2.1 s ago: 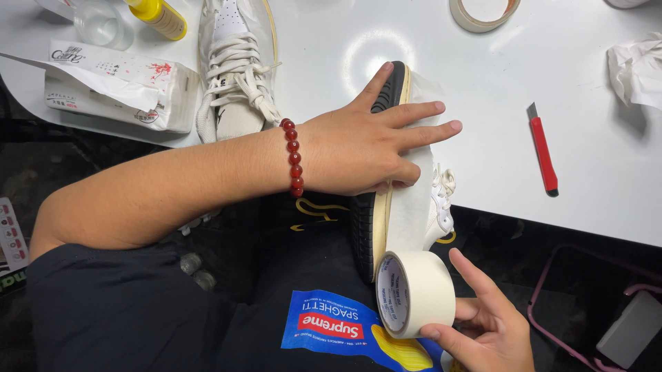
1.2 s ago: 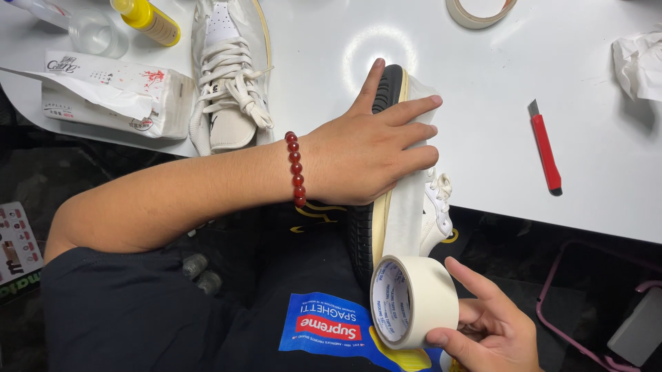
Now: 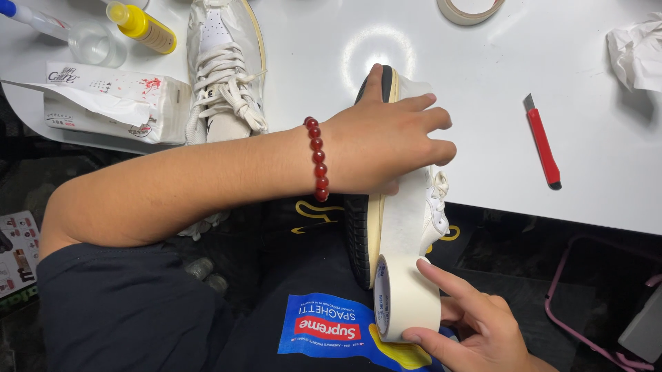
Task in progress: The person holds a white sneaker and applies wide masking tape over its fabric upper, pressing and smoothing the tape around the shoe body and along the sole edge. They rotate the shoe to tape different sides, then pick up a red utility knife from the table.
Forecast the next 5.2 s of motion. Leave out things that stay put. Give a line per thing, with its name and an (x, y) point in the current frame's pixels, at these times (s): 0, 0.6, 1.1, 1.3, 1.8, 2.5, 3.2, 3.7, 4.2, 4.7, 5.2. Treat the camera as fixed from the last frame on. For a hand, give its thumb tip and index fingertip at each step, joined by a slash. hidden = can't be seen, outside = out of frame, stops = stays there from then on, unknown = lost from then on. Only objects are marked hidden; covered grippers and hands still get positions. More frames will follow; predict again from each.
white sneaker with black sole: (398, 190) (402, 191) (399, 123) (397, 123) (403, 176) stops
left hand: (390, 185)/(442, 158) (394, 169)/(453, 152) (426, 205)/(413, 204) (420, 206)/(408, 199) (382, 150)/(381, 144) (370, 212)/(375, 196) (374, 212)/(375, 193) (368, 214)/(374, 193) (370, 213)/(375, 196) (366, 214)/(380, 191) (369, 213)/(377, 197)
right hand: (415, 335)/(425, 261) (419, 336)/(426, 263) (420, 333)/(429, 262) (420, 333)/(429, 261) (425, 325)/(435, 255) (426, 326)/(438, 255) (427, 321)/(437, 256) (429, 311)/(441, 248) stops

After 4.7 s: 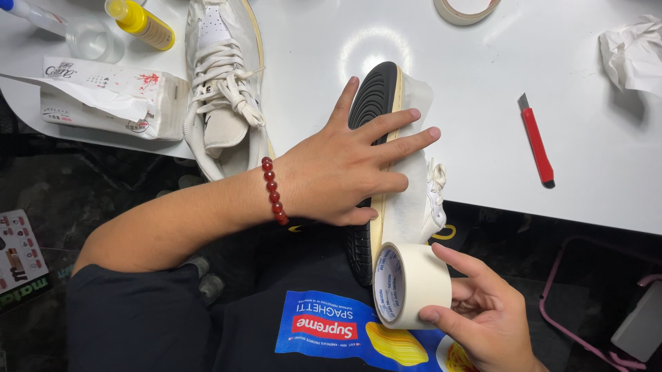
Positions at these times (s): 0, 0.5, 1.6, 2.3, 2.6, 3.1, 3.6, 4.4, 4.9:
white sneaker with black sole: (401, 169) (401, 172) (395, 176) (389, 175) stops
wide masking tape roll: (412, 286) (413, 285) (417, 280) (423, 278) (422, 283) (427, 285) (431, 286) stops
left hand: (366, 213)/(381, 190) (369, 211)/(378, 196) (365, 219)/(366, 208) (372, 221)/(367, 207) (367, 224)/(369, 217) (369, 217)/(368, 209) (367, 221)/(371, 225) (367, 224)/(371, 227) (369, 213)/(368, 213)
right hand: (427, 311)/(438, 249) (428, 310)/(438, 248) (433, 309)/(454, 250) (444, 301)/(472, 244) (440, 308)/(466, 250) (442, 309)/(466, 255) (447, 310)/(469, 256) (445, 314)/(465, 259) (451, 310)/(472, 255)

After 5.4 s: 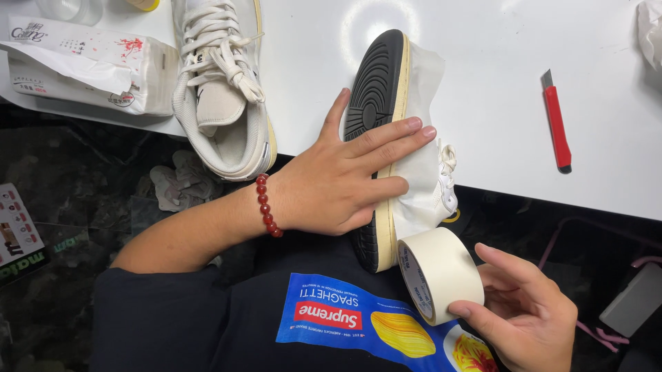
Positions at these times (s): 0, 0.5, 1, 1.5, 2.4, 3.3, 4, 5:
white sneaker with black sole: (403, 160) (407, 151) (417, 133) (416, 134) (421, 137) (402, 148) (408, 97) (438, 45)
wide masking tape roll: (440, 276) (435, 276) (445, 271) (448, 269) (447, 269) (439, 264) (464, 196) (455, 209)
left hand: (379, 206)/(380, 195) (390, 215)/(380, 212) (389, 177)/(387, 158) (382, 182)/(392, 176) (387, 197)/(406, 172) (380, 275)/(391, 224) (393, 213)/(391, 146) (405, 112)/(409, 97)
right hand: (456, 303)/(480, 245) (449, 304)/(467, 246) (467, 299)/(489, 253) (469, 291)/(486, 252) (459, 299)/(470, 251) (457, 294)/(476, 239) (489, 235)/(511, 193) (473, 238)/(491, 203)

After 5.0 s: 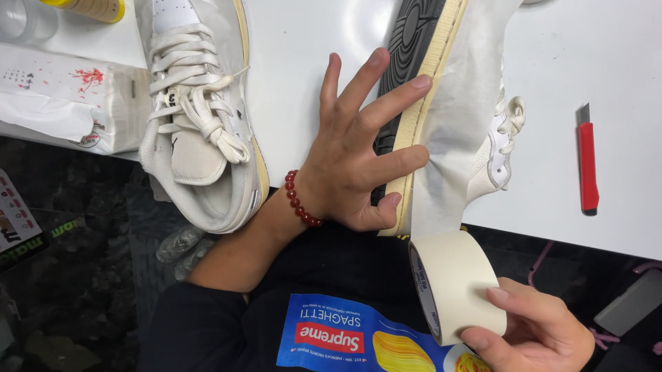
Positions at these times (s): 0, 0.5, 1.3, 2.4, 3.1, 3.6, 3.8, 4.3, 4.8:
white sneaker with black sole: (450, 112) (450, 126) (448, 145) (459, 148) (459, 143) (462, 146) stops
wide masking tape roll: (456, 287) (477, 297) (467, 305) (477, 300) (477, 294) (479, 297) (473, 300) (455, 303) (453, 300)
left hand: (405, 193)/(412, 165) (406, 204)/(399, 181) (404, 217)/(404, 188) (415, 227)/(407, 198) (412, 212)/(414, 192) (410, 213)/(420, 207) (402, 206)/(410, 204) (412, 209)/(417, 215) (417, 208)/(423, 217)
right hand: (473, 327)/(498, 288) (517, 335)/(529, 303) (505, 348)/(508, 314) (510, 335)/(521, 309) (491, 319)/(512, 298) (497, 319)/(513, 300) (484, 331)/(503, 309) (460, 326)/(477, 307) (464, 317)/(479, 297)

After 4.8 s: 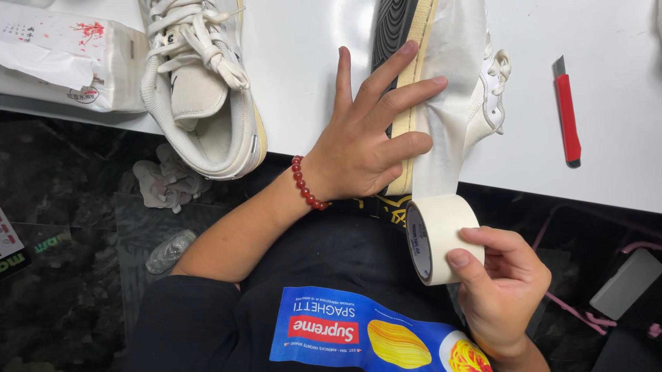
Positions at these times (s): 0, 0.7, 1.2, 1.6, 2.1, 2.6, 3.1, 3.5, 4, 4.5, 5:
white sneaker with black sole: (440, 89) (442, 85) (447, 87) (448, 84) (453, 86) (457, 91) (468, 89) (473, 88) (481, 91) (474, 91) (486, 96)
wide masking tape roll: (444, 240) (432, 239) (434, 243) (427, 244) (422, 239) (421, 244) (445, 257) (445, 260) (450, 268) (453, 263) (453, 269)
left hand: (404, 154)/(411, 157) (388, 217)/(405, 161) (396, 210)/(415, 169) (404, 208)/(420, 152) (410, 187)/(416, 170) (414, 175)/(411, 178) (428, 191)/(437, 170) (442, 219)/(450, 169) (440, 233)/(456, 165) (415, 196)/(436, 191) (432, 209)/(458, 182)
right hand: (455, 253)/(467, 234) (452, 230)/(452, 196) (457, 233)/(445, 197) (452, 220)/(440, 198) (437, 206)/(437, 201) (434, 204)/(441, 210) (459, 215)/(455, 210) (466, 226)/(456, 215) (474, 232)/(468, 231) (464, 220)/(456, 218) (475, 235)/(468, 225)

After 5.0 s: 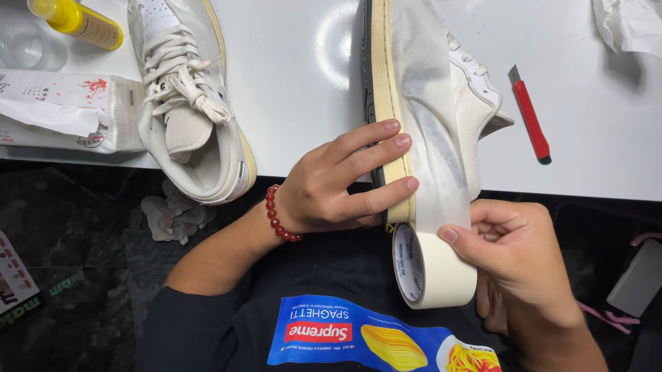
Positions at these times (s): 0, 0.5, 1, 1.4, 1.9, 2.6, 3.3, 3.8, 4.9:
white sneaker with black sole: (427, 105) (430, 107) (437, 105) (437, 105) (434, 98) (436, 102) (433, 97) (448, 119) (462, 133)
wide masking tape roll: (433, 266) (437, 269) (440, 273) (443, 272) (463, 290) (437, 271) (450, 261) (455, 265) (477, 257)
left hand: (399, 208)/(414, 181) (407, 218)/(424, 191) (393, 187)/(415, 221) (403, 195)/(435, 205) (404, 187)/(425, 181) (404, 203)/(430, 188) (414, 210)/(443, 182) (416, 228)/(449, 187) (416, 225)/(453, 161)
right hand: (449, 232)/(443, 223) (447, 230)/(446, 232) (448, 229)/(452, 242) (451, 230)/(451, 235) (461, 226)/(460, 235) (453, 227)/(458, 240) (474, 233)/(457, 207) (461, 234)/(461, 224) (470, 213)/(493, 228)

